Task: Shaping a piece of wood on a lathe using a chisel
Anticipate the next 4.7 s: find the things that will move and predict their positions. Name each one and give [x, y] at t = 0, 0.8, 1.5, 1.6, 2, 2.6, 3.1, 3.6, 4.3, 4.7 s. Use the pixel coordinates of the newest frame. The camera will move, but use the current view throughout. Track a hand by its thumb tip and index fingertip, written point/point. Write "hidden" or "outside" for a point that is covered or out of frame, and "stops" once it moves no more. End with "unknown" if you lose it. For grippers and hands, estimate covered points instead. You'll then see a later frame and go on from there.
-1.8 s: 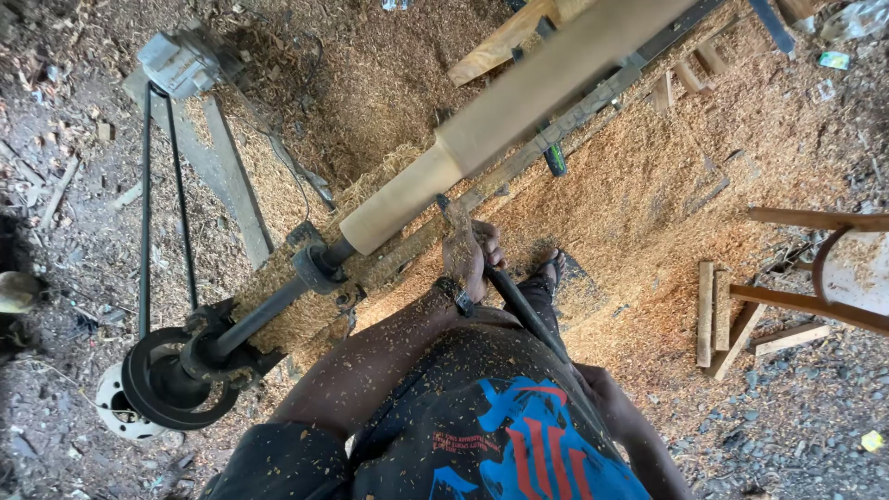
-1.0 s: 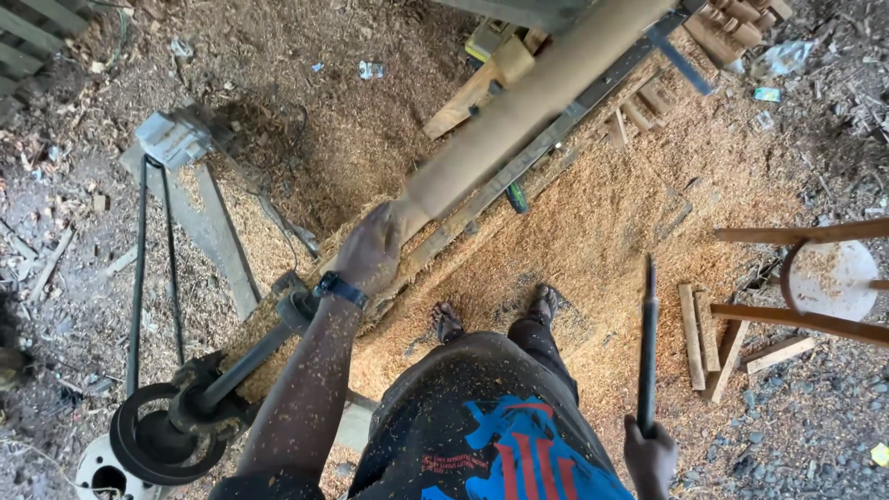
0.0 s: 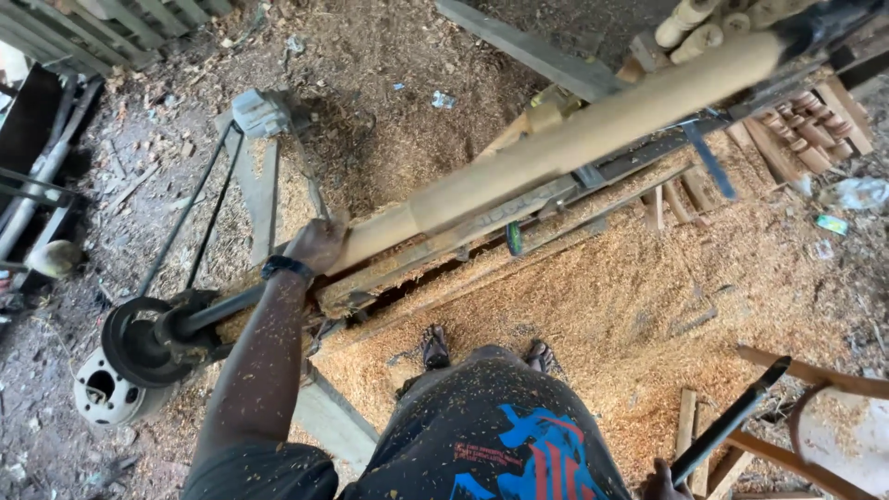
long black-handled turning chisel: [725, 425] outside outside outside stops
green-handled flat chisel: [513, 236] [513, 236] [513, 236] [513, 236] [513, 236] [521, 247] [554, 327] [458, 293] stops
left hand: [348, 222]/[342, 240] [548, 180]/[522, 189] [366, 231]/[353, 268] [369, 243]/[362, 258] [389, 456]/[383, 444] [394, 340]/[390, 322] [490, 322]/[494, 312] [429, 261]/[468, 277] [433, 265]/[472, 282] [434, 266]/[473, 291]
right hand: [656, 456]/[660, 465] outside [886, 479]/outside [786, 413]/[797, 414] [528, 285]/[540, 275] [516, 269]/[524, 268] [553, 360]/[560, 360] [478, 324]/[477, 341] [484, 323]/[479, 348] [485, 323]/[482, 349]

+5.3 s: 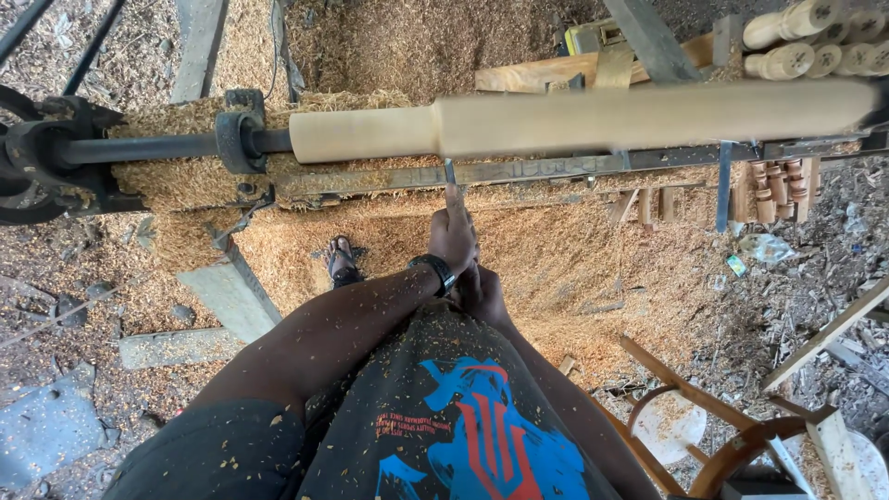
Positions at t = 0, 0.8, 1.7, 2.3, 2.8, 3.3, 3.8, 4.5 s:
right hand: [460, 277]/[460, 290] [458, 282]/[463, 283] [455, 278]/[461, 293] [440, 298]/[453, 295] [448, 289]/[461, 287] [461, 268]/[461, 284] [461, 262]/[458, 281] [460, 256]/[456, 280]

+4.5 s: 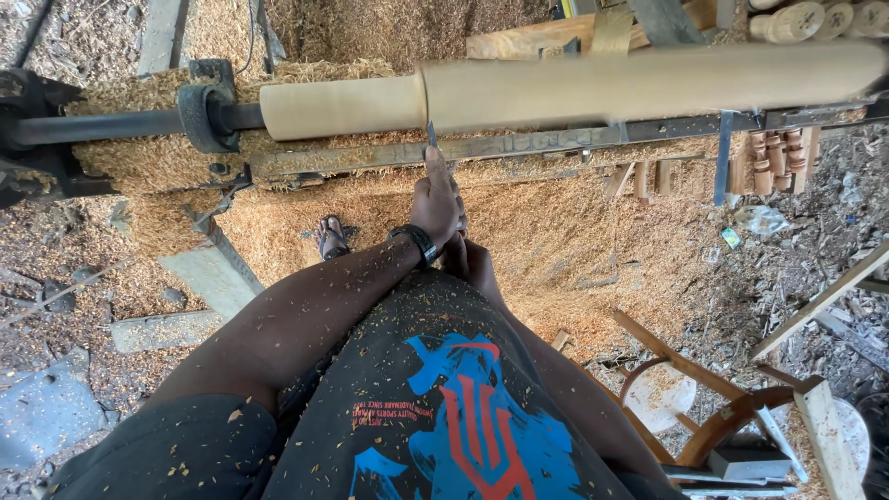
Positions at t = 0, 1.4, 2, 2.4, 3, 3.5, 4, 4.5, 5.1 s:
green-handled flat chisel: [446, 197] [448, 208] [449, 206] [448, 202] [445, 200] [443, 200] [427, 217] stops
left hand: [430, 153]/[455, 199] [436, 165]/[452, 213] [438, 157]/[454, 206] [435, 153]/[452, 203] [432, 150]/[453, 201] [429, 151]/[450, 200] [425, 183]/[455, 215] [427, 174]/[452, 218] [427, 168]/[440, 210]
right hand: [447, 238]/[444, 262] [433, 268]/[446, 267] [445, 255]/[445, 266] [451, 241]/[444, 266] [448, 237]/[442, 263] [442, 233]/[436, 262] [420, 269]/[435, 272] [425, 250]/[412, 262] [427, 247]/[412, 269]

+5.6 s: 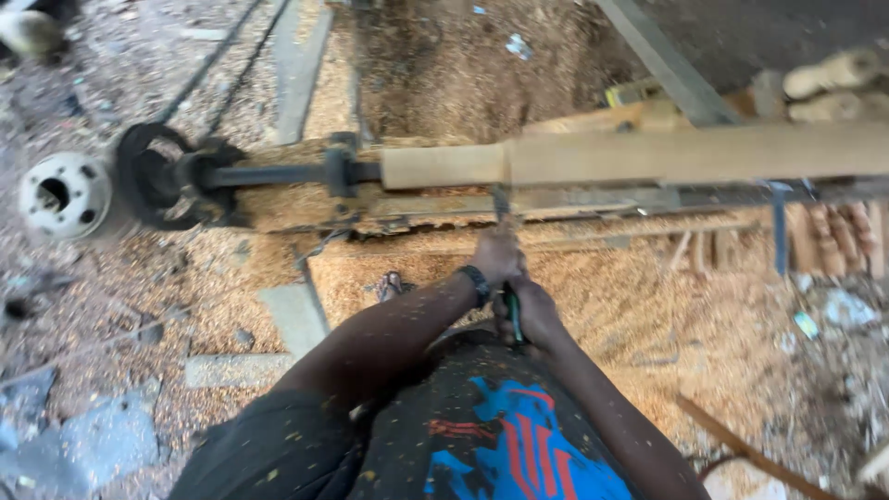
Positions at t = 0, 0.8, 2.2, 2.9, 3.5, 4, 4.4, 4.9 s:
left hand: [523, 223]/[518, 249] [523, 221]/[538, 238] [503, 215]/[514, 242] [507, 221]/[512, 239] [499, 226]/[507, 241] [502, 229]/[509, 244] [502, 238]/[506, 243] [501, 228]/[508, 237]
right hand: [510, 276]/[498, 295] [521, 265]/[515, 305] [509, 267]/[495, 290] [508, 266]/[496, 288] [510, 263]/[495, 292] stops

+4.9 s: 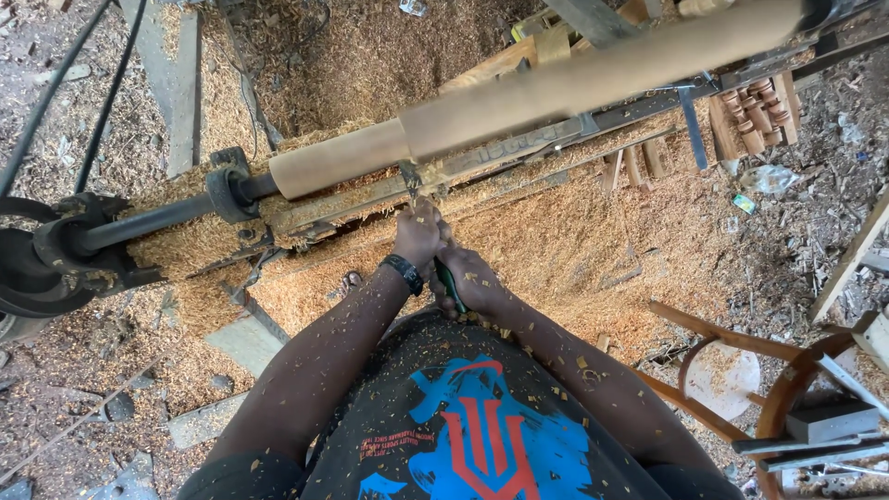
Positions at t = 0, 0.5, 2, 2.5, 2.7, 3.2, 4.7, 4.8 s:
green-handled flat chisel: [432, 240] [432, 242] [436, 241] [438, 242] [436, 242] [546, 286] [518, 295] [496, 292]
left hand: [431, 204]/[441, 211] [444, 204]/[446, 216] [425, 191]/[442, 218] [425, 196]/[443, 219] [430, 190]/[447, 217] [374, 186]/[381, 172] [432, 287]/[429, 257] [444, 275]/[434, 263]
right hand: [435, 247]/[429, 276] [435, 248]/[427, 274] [436, 252]/[431, 280] [439, 251]/[433, 278] [438, 251]/[431, 278] [546, 307]/[563, 311] [528, 320]/[533, 329] [509, 318]/[516, 315]

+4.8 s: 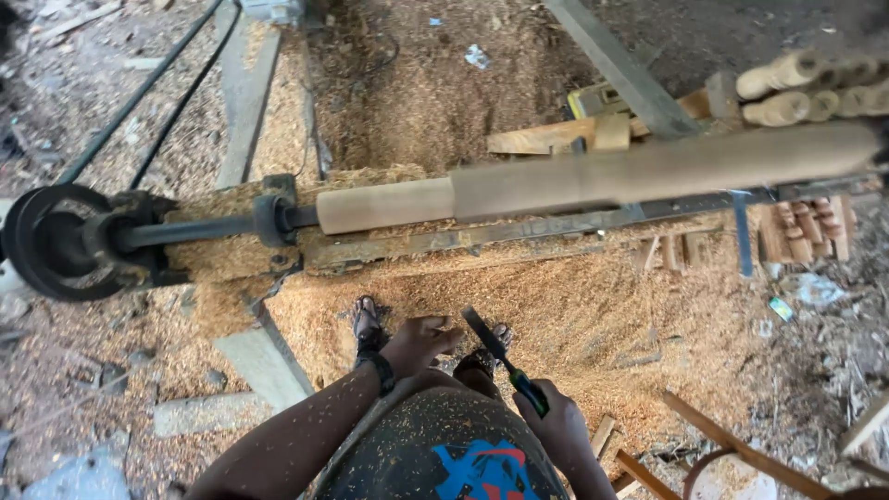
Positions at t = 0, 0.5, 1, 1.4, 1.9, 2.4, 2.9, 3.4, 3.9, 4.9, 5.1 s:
green-handled flat chisel: [508, 364] [474, 370] [431, 376] [445, 387] [502, 357] [502, 332] [474, 300] [470, 289] stops
left hand: [459, 338]/[451, 321] [356, 321]/[362, 321] [316, 306]/[309, 265] [346, 328]/[349, 288] [451, 299]/[478, 319] [460, 276]/[501, 300] [460, 261]/[495, 296] [458, 253]/[471, 297] [458, 251]/[466, 296] [457, 247]/[469, 290] [456, 247]/[468, 288]
right hand: [517, 396]/[525, 392] [474, 409]/[483, 412] [414, 415]/[418, 417] [429, 421]/[429, 420] [515, 392]/[500, 401] [515, 358]/[502, 385] [489, 329]/[473, 358] [480, 329]/[464, 350] [477, 325]/[465, 347] [477, 319]/[469, 345] [477, 318]/[469, 344]

